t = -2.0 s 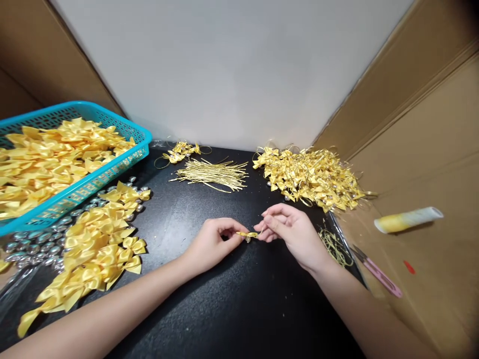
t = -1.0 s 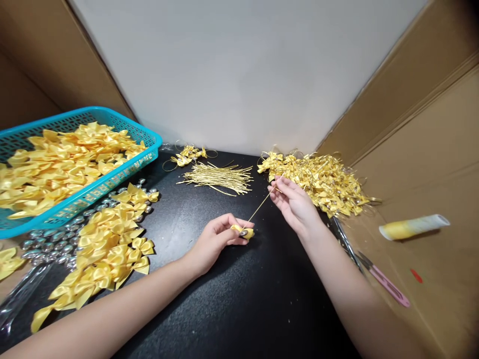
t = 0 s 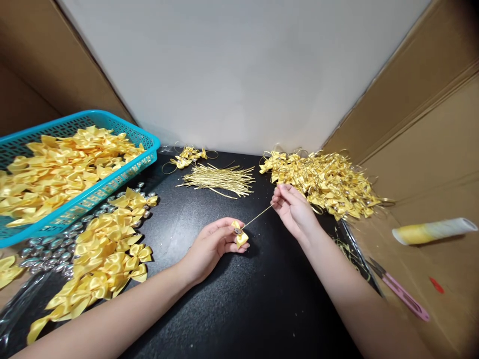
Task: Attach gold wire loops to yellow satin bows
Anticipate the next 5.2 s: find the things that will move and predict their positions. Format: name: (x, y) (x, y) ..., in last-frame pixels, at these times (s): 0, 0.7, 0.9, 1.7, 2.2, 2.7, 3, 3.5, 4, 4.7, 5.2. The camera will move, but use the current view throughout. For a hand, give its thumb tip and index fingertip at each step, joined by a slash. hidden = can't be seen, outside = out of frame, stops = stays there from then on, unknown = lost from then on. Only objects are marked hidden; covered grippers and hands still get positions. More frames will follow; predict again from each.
yellow satin bow with silver bell and wire: (239, 234) (242, 238) (246, 238) (250, 246) (254, 263) (257, 270) stops
gold wire loop strand: hidden hidden hidden hidden hidden hidden hidden hidden (217, 192) (245, 226) (253, 242)
left hand: (240, 229)/(243, 229) (246, 239)/(246, 234) (246, 238)/(247, 233) (251, 250)/(246, 247) (252, 254)/(255, 252) (249, 264)/(252, 272) (252, 267)/(253, 272) (246, 270)/(255, 269) (245, 263)/(250, 266) (234, 226)/(233, 228) (247, 242)/(238, 252)
right hand: (277, 183)/(281, 189) (277, 184)/(282, 189) (276, 184)/(282, 189) (273, 185)/(278, 190) (259, 202)/(259, 204) (257, 207)/(261, 211) (257, 207)/(262, 211) (257, 203)/(261, 208) (223, 198)/(227, 195) (257, 226)/(257, 228) (264, 246)/(255, 246)

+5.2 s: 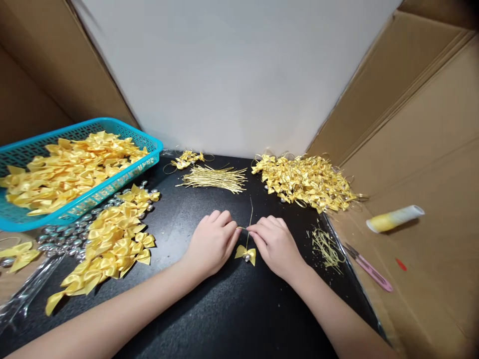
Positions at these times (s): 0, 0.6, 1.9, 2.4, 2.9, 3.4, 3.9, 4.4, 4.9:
yellow satin bow with silver bell and wire: (246, 254) (246, 254) (246, 254) (246, 254) (246, 254) (251, 257) (249, 255) (244, 245) (242, 234)
gold wire loop strand: (245, 229) (242, 232) (242, 232) (243, 233) (246, 241) (257, 234) (254, 241) (259, 232) (260, 234)
left hand: (239, 229)/(231, 239) (239, 226)/(245, 223) (242, 234)/(244, 230) (243, 234)/(244, 230) (244, 238)/(244, 236) (248, 272)/(252, 261) (244, 259)/(243, 262) (245, 238)/(243, 252) (243, 227)/(242, 227)

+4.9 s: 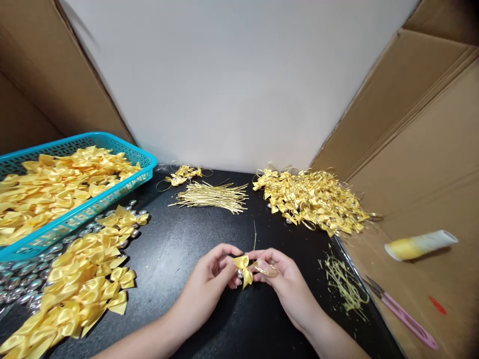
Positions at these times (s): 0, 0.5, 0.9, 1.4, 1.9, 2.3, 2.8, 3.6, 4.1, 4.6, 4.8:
yellow satin bow with silver bell and wire: (243, 268) (249, 273) (249, 280) (250, 282) (249, 287) (249, 272) (250, 275) (242, 268) (241, 260) stops
gold wire loop strand: (266, 269) (268, 265) (267, 262) (255, 245) (256, 212) (249, 207) (245, 211) (253, 275) (250, 279) stops
left hand: (244, 260)/(243, 259) (243, 269)/(251, 265) (253, 277)/(250, 277) (246, 282)/(243, 290) (246, 286)/(246, 294) (245, 277)/(249, 281) (244, 275)/(251, 281) (242, 276)/(237, 274) (244, 275)/(247, 270) stops
right hand: (256, 261)/(256, 269) (259, 258)/(259, 263) (257, 258)/(259, 262) (245, 246)/(254, 249) (248, 214)/(257, 216) (241, 207)/(249, 210) (238, 208)/(243, 213) (250, 267)/(249, 273) (249, 270)/(247, 274) (250, 272)/(247, 278) (252, 272)/(249, 279)

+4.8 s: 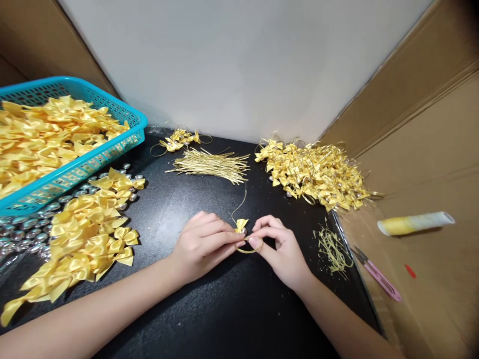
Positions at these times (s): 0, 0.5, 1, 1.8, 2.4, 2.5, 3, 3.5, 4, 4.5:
gold wire loop strand: (248, 245) (248, 247) (248, 249) (242, 235) (242, 231) (242, 231) (240, 231) (240, 232) (237, 231) (235, 229)
left hand: (240, 241)/(245, 239) (240, 243)/(246, 241) (241, 242)/(247, 242) (236, 234)/(232, 235) (236, 228)/(237, 225) (237, 228)/(237, 225) (236, 228)/(237, 229) (239, 229)/(237, 229) (238, 228)/(237, 229) (233, 230)/(232, 240)
right hand: (250, 238)/(246, 244) (248, 240)/(244, 245) (247, 241)/(243, 242) (246, 231)/(244, 235) (245, 224)/(242, 227) (244, 224)/(241, 228) (246, 223)/(242, 228) (244, 224)/(242, 231) (244, 223)/(241, 230) (243, 223)/(240, 222)

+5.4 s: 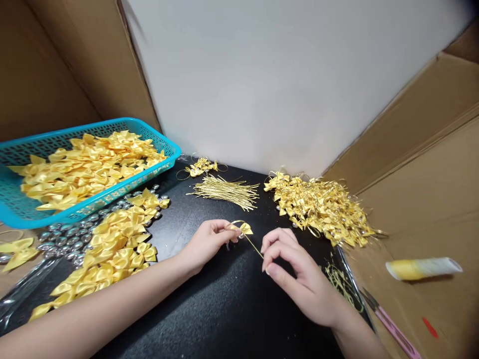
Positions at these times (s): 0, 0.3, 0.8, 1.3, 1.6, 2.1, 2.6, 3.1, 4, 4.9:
yellow satin bow with silver bell and wire: (242, 229) (247, 231) (244, 238) (255, 273) (255, 253) (248, 236) (247, 248) (253, 273) (248, 245) (249, 252)
gold wire loop strand: (236, 225) (239, 226) (230, 231) (244, 265) (246, 246) (234, 235) (236, 241) (241, 263) (238, 244) (233, 251)
left hand: (243, 232)/(237, 240) (247, 232)/(240, 236) (245, 239)/(236, 241) (255, 271)/(250, 272) (255, 253)/(251, 258) (246, 239)/(244, 241) (247, 248)/(242, 247) (253, 272)/(248, 272) (248, 245)/(241, 250) (248, 251)/(240, 256)
right hand: (267, 266)/(267, 275) (279, 260)/(275, 270) (265, 249)/(263, 257) (259, 235)/(259, 240) (282, 220)/(284, 224) (283, 234)/(285, 245) (264, 239)/(265, 248) (261, 232)/(262, 237) (259, 258)/(260, 270) (259, 268)/(261, 279)

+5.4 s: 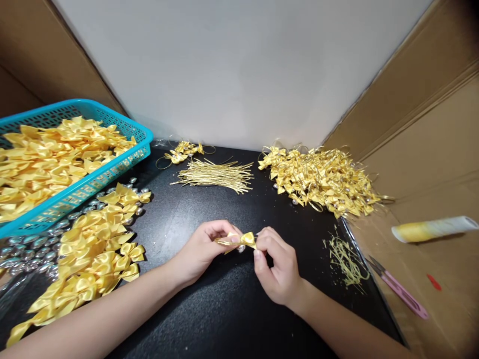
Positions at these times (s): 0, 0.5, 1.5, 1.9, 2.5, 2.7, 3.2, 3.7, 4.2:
gold wire loop strand: (227, 241) (227, 241) (232, 236) (233, 236) (232, 231) stops
right hand: (257, 253)/(260, 265) (257, 250)/(253, 259) (250, 240)/(248, 245) (250, 237)/(249, 244) (254, 240)/(252, 247) (254, 240)/(252, 246) (257, 240)/(254, 247) stops

